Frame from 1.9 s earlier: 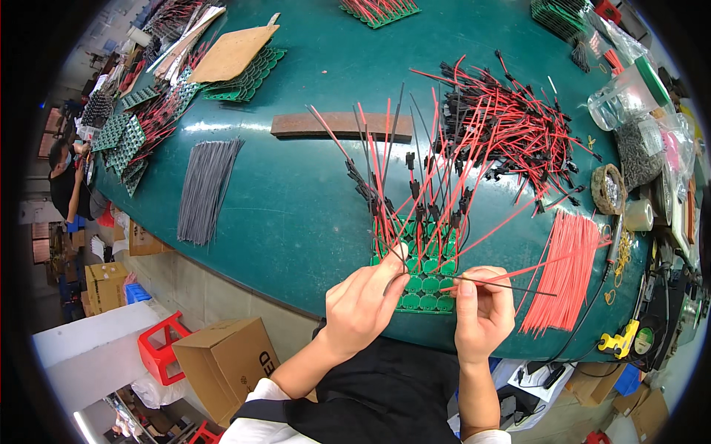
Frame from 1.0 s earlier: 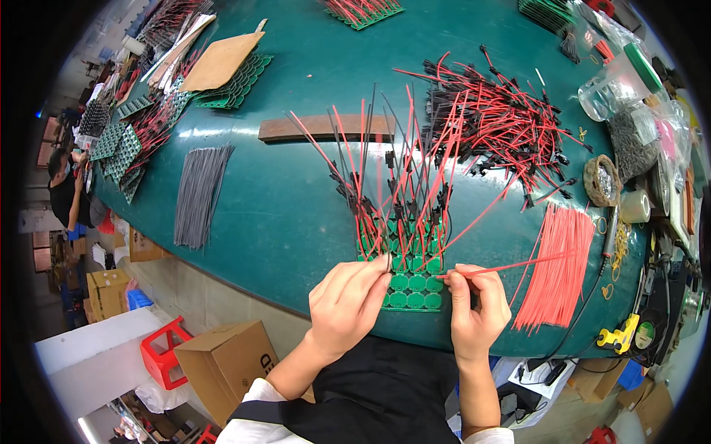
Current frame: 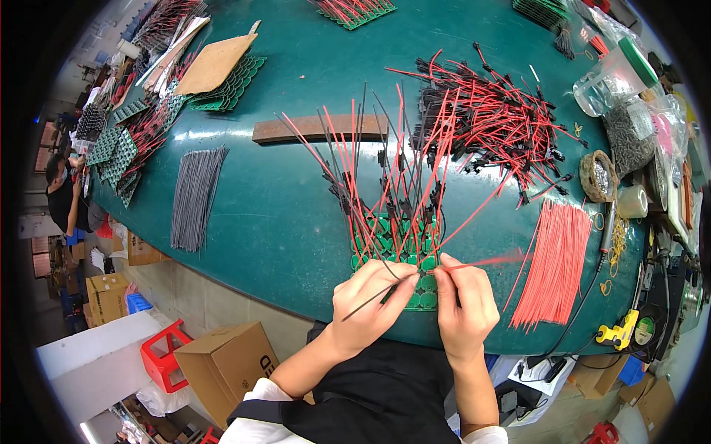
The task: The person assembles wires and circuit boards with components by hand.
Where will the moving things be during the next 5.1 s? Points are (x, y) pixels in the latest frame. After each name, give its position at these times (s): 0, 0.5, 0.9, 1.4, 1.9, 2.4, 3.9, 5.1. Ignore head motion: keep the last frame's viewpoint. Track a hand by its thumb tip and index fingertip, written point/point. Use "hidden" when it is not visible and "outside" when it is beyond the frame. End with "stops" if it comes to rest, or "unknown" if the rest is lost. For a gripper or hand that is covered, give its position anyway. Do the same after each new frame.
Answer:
few red wires: (483, 263) (495, 277) (493, 276) (490, 275) (471, 282) hidden hidden hidden
few black wires: (373, 295) (372, 294) (374, 290) (408, 235) (390, 273) (392, 273) hidden hidden
red-black connector lead: hidden hidden hidden hidden hidden hidden (401, 356) (378, 294)
right hand: (440, 269)/(449, 260) (453, 281)/(462, 268) unknown

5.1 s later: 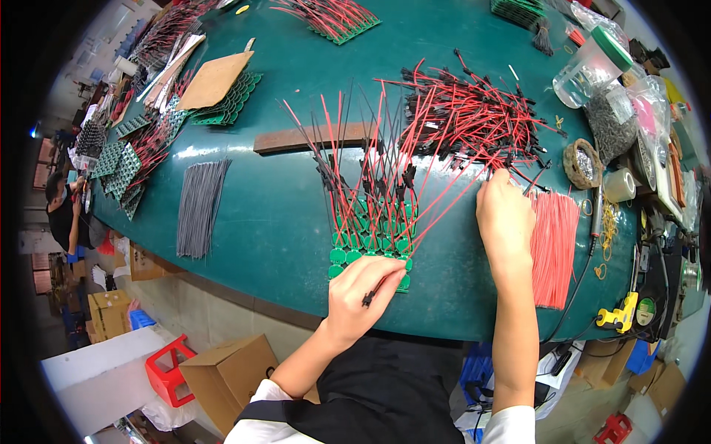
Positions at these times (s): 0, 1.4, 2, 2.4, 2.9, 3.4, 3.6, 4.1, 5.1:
red-black connector lead: hidden (349, 283) (361, 261) (362, 258) (364, 258) hidden hidden hidden hidden
red-black connector lead: hidden hidden (491, 208) (493, 200) (491, 212) (459, 269) (426, 297) (318, 250) (329, 257)
left hand: (396, 271)/(397, 262) (385, 292)/(383, 283) (378, 269)/(375, 262) (381, 267)/(374, 264) (385, 267)/(375, 264) (385, 269)/(377, 267) (424, 331)/(428, 313) (335, 264)/(330, 260) (353, 271)/(350, 262)
right hand: (481, 184)/(499, 190) (423, 284)/(428, 277) (481, 225)/(494, 230) (482, 212)/(498, 220) (492, 232)/(501, 241) (459, 302)/(459, 305) (429, 335)/(434, 332) (512, 270)/(520, 251) (498, 262)/(507, 269)

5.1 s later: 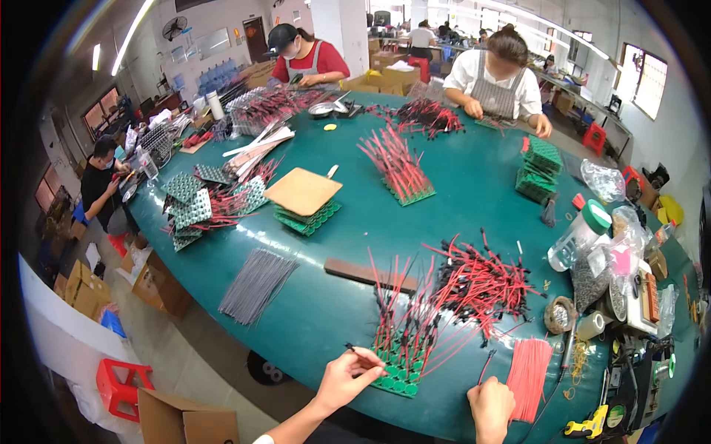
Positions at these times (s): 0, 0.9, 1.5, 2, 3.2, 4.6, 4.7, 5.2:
red-black connector lead: (361, 355) (365, 359) (370, 363) (376, 364) hidden hidden hidden hidden
red-black connector lead: (485, 366) (519, 368) (512, 363) (509, 364) (356, 372) hidden hidden hidden
red-black connector lead: hidden hidden hidden hidden hidden (476, 397) (460, 405) (375, 395)
left hand: (378, 369)/(376, 363) (382, 366)/(382, 359) (385, 367)/(384, 361) (386, 369)/(382, 365) (384, 382)/(385, 374) (380, 363)/(377, 354) (380, 364)/(377, 354) (379, 381)/(382, 374)
right hand: (486, 382)/(492, 387) (494, 386)/(492, 379) (488, 386)/(487, 376) (485, 387)/(483, 375) (423, 380)/(427, 378) (491, 410)/(490, 407) (483, 418)/(480, 418) (440, 405)/(436, 402)

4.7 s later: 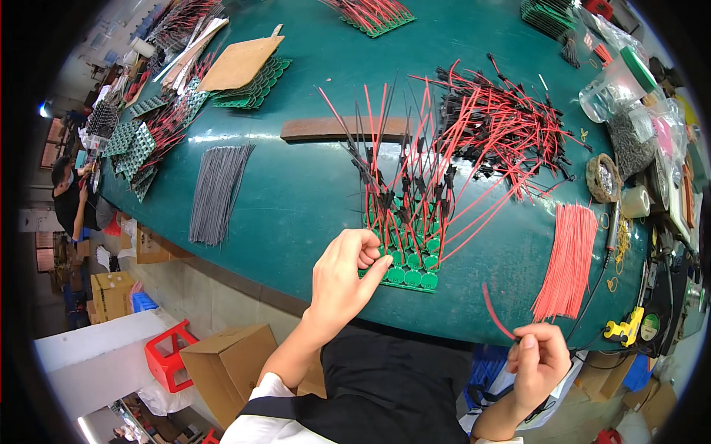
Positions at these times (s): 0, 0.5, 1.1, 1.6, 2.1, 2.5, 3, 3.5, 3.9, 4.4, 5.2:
green circuit board panel: (402, 246) (402, 246) (402, 246) (402, 246) (402, 246) (402, 246) (402, 246) (408, 247) (417, 237) (425, 236) (425, 236)
red-black connector lead: (494, 314) (377, 309) (323, 264) (334, 263) (347, 282) (329, 260) (329, 260) (344, 235) (357, 229) stops
left hand: (384, 258)/(376, 246) (385, 285)/(387, 277) (363, 258)/(358, 247) (372, 279)/(361, 278) (379, 294)/(375, 289) (360, 260)/(356, 254) (360, 259)/(355, 254) (368, 256)/(361, 246) (384, 256)/(372, 244) (251, 217)/(248, 216) (214, 206)/(213, 204)
right hand: (522, 331)/(519, 331) (469, 318)/(463, 313) (478, 284)/(471, 288) (438, 307)/(443, 298) (391, 298)/(396, 297) (444, 285)/(441, 279) (444, 285)/(442, 280) (457, 288)/(456, 283) (563, 278)/(568, 278) (572, 278)/(579, 273) (595, 276)/(592, 271)

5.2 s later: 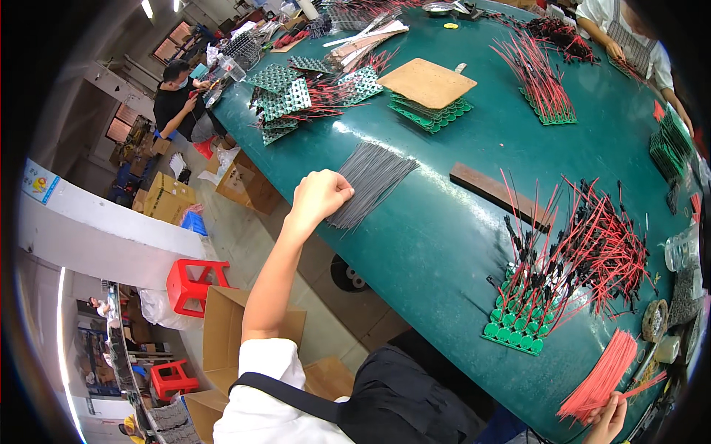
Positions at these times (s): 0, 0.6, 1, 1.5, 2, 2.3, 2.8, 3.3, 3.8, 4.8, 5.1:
small bunch of red wires: (633, 392) (577, 402) (574, 393) (540, 348) (534, 336) (537, 330) (533, 324) (553, 335) (553, 335) (562, 339) (583, 353)
small bunch of black wires: hidden (412, 260) (419, 295) (449, 301) (450, 300) (456, 306) (505, 302) (464, 311) (463, 314) (464, 312) (456, 306)
left hand: (347, 193)/(344, 190) (412, 257)/(410, 242) (445, 299)/(451, 292) (477, 320)/(479, 310) (478, 320)/(480, 310) (477, 320)/(481, 311) (480, 320)/(489, 304) (492, 329)/(494, 319) (492, 325)/(494, 317) (498, 328)/(502, 318) (494, 330)/(498, 322)
right hand: (613, 397)/(613, 392) (566, 380)/(566, 374) (553, 367)/(557, 359) (503, 329)/(507, 325) (499, 325)/(508, 314) (501, 322)/(512, 311) (499, 324)/(508, 313) (515, 328)/(523, 325) (513, 327)/(521, 325) (527, 331)/(534, 330) (547, 345)/(549, 344)

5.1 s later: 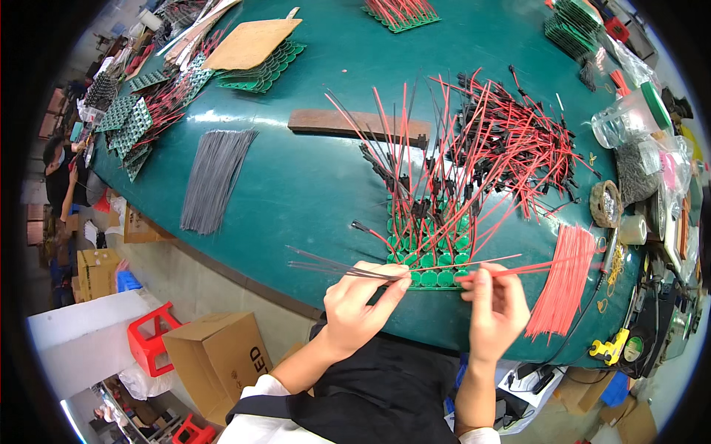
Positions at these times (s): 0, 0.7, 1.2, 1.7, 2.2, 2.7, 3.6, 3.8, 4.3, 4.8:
small bunch of red wires: (528, 269) (568, 281) (564, 277) (566, 274) (565, 274) (514, 229) (531, 385) (531, 393) outside (480, 312)
small bunch of black wires: (347, 269) (371, 278) (373, 279) (373, 278) (373, 280) (409, 256) (309, 254) (294, 250) (293, 243) (294, 260)
left hand: (403, 278)/(403, 269) (410, 273)/(410, 264) (412, 271)/(412, 262) (413, 271)/(413, 262) (412, 270)/(412, 261) (419, 268)/(422, 252) (323, 254)/(314, 224) (316, 252)/(305, 221) (332, 252)/(322, 220) (337, 270)/(326, 242)
right hand: (478, 273)/(480, 270) (532, 282)/(526, 281) (524, 279)/(520, 276) (512, 278)/(515, 274) (509, 279)/(516, 279) (477, 270)/(496, 242) (524, 372)/(522, 370) (532, 398)/(531, 392) outside/(584, 443) (488, 308)/(503, 305)

